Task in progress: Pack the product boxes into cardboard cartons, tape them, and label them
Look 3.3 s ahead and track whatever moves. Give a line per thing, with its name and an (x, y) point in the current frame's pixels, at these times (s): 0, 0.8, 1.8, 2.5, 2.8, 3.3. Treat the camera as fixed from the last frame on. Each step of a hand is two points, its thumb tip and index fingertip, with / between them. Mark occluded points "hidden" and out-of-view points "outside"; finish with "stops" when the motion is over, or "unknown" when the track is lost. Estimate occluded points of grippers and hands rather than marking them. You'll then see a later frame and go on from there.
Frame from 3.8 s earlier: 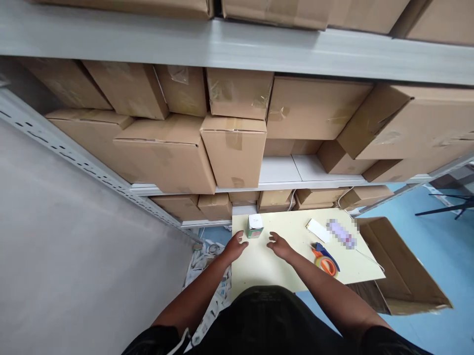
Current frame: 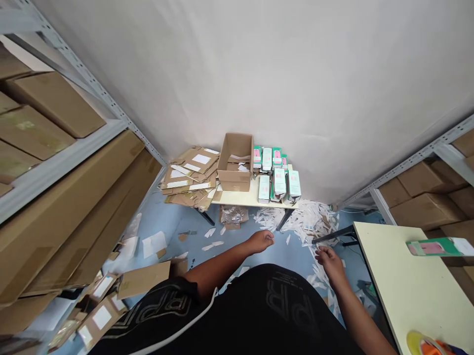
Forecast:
flattened brown cardboard carton with white labels: (200, 161) (200, 161) (200, 161) (195, 153) (190, 149) (190, 140)
left hand: (274, 242)/(274, 239) (269, 231)/(268, 231) (188, 163)/(187, 166) (191, 156)/(190, 159) (188, 151)/(186, 153) (169, 140)/(172, 142)

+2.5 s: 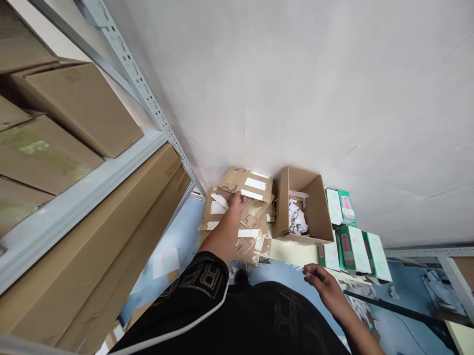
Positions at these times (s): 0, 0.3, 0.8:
flattened brown cardboard carton with white labels: (247, 183) (245, 180) (279, 197)
left hand: (244, 189)/(241, 192) (244, 185)/(241, 186) (258, 201)/(256, 198)
right hand: (306, 273)/(304, 271) (310, 278)/(308, 276) (336, 275)/(331, 268)

